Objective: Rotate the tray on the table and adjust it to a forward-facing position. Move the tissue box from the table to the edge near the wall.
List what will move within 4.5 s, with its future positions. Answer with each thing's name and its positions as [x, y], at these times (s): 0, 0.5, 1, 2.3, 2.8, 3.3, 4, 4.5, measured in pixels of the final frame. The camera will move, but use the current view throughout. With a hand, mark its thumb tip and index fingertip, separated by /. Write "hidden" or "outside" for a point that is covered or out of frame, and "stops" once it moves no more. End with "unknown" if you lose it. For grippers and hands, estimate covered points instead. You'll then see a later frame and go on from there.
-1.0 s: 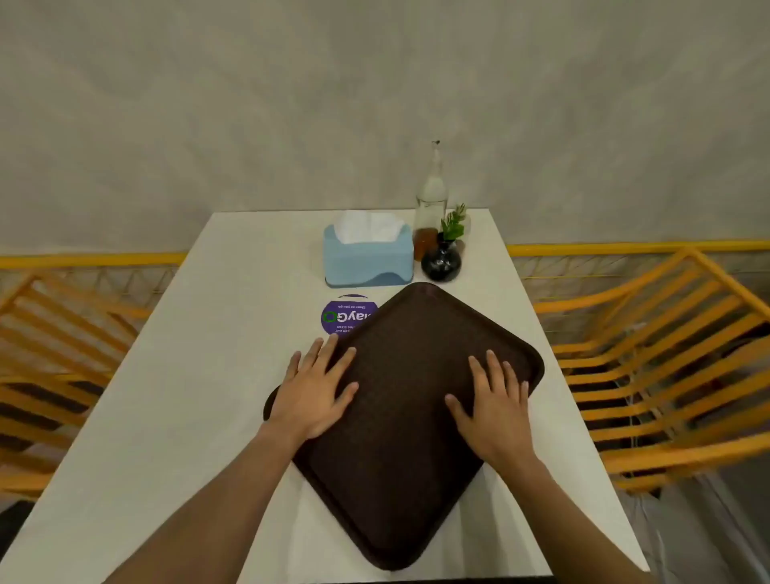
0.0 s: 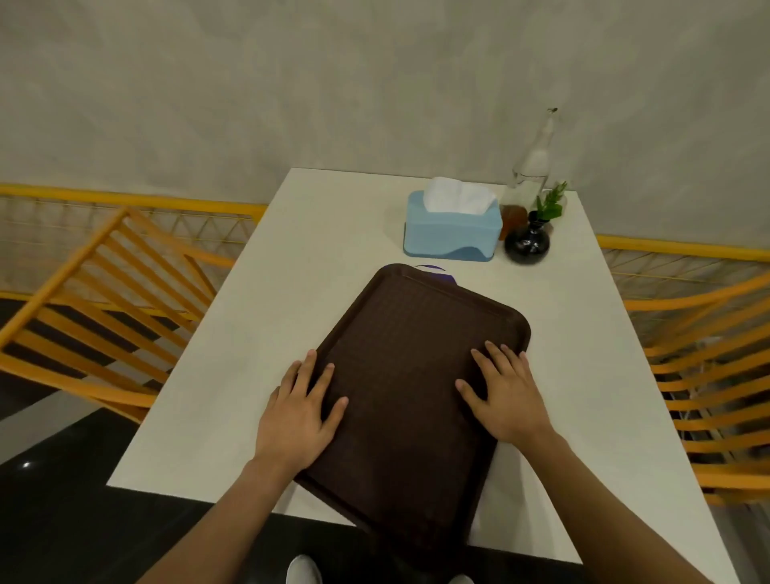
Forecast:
dark brown plastic tray: [413, 397] [353, 378] [354, 378] [310, 349] [311, 347] [310, 350] [301, 339] [301, 339]
left hand: [344, 396]/[330, 365] [266, 402]/[257, 368] [251, 381]/[252, 351] [204, 354]/[205, 326] [206, 354]/[205, 324] [202, 357]/[203, 326] [261, 325]/[260, 291] [414, 249]/[401, 215]
right hand: [460, 377]/[475, 349] [419, 323]/[423, 308] [427, 397]/[439, 377] [355, 359]/[384, 330] [356, 357]/[385, 329] [356, 361]/[386, 333] [425, 361]/[445, 348] [486, 245]/[501, 228]

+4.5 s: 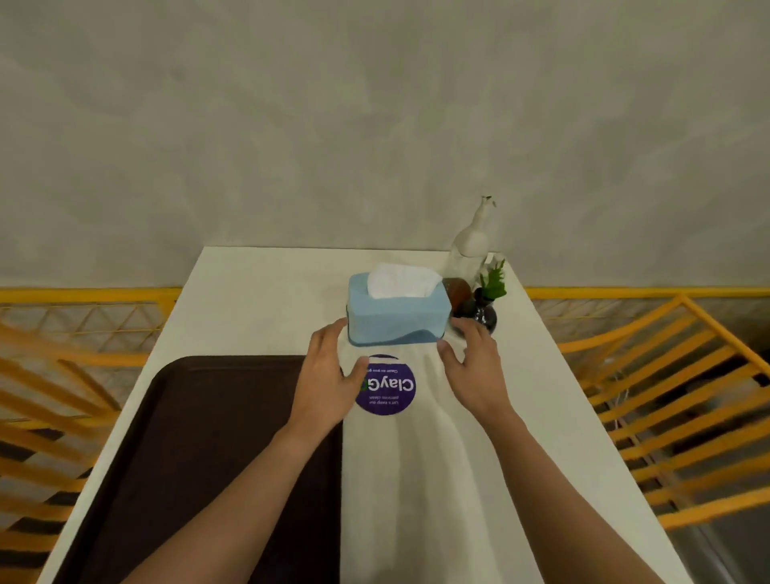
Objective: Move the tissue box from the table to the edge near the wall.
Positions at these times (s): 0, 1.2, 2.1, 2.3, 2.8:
light blue tissue box: [398, 307] [360, 286] [230, 266] [233, 263] [239, 245]
left hand: [366, 358]/[346, 318] [335, 308]/[317, 287] [195, 281]/[184, 264] [198, 280]/[186, 260] [204, 272]/[188, 247]
right hand: [442, 340]/[453, 318] [385, 314]/[401, 285] [250, 281]/[276, 263] [253, 279]/[278, 261] [261, 266]/[279, 248]

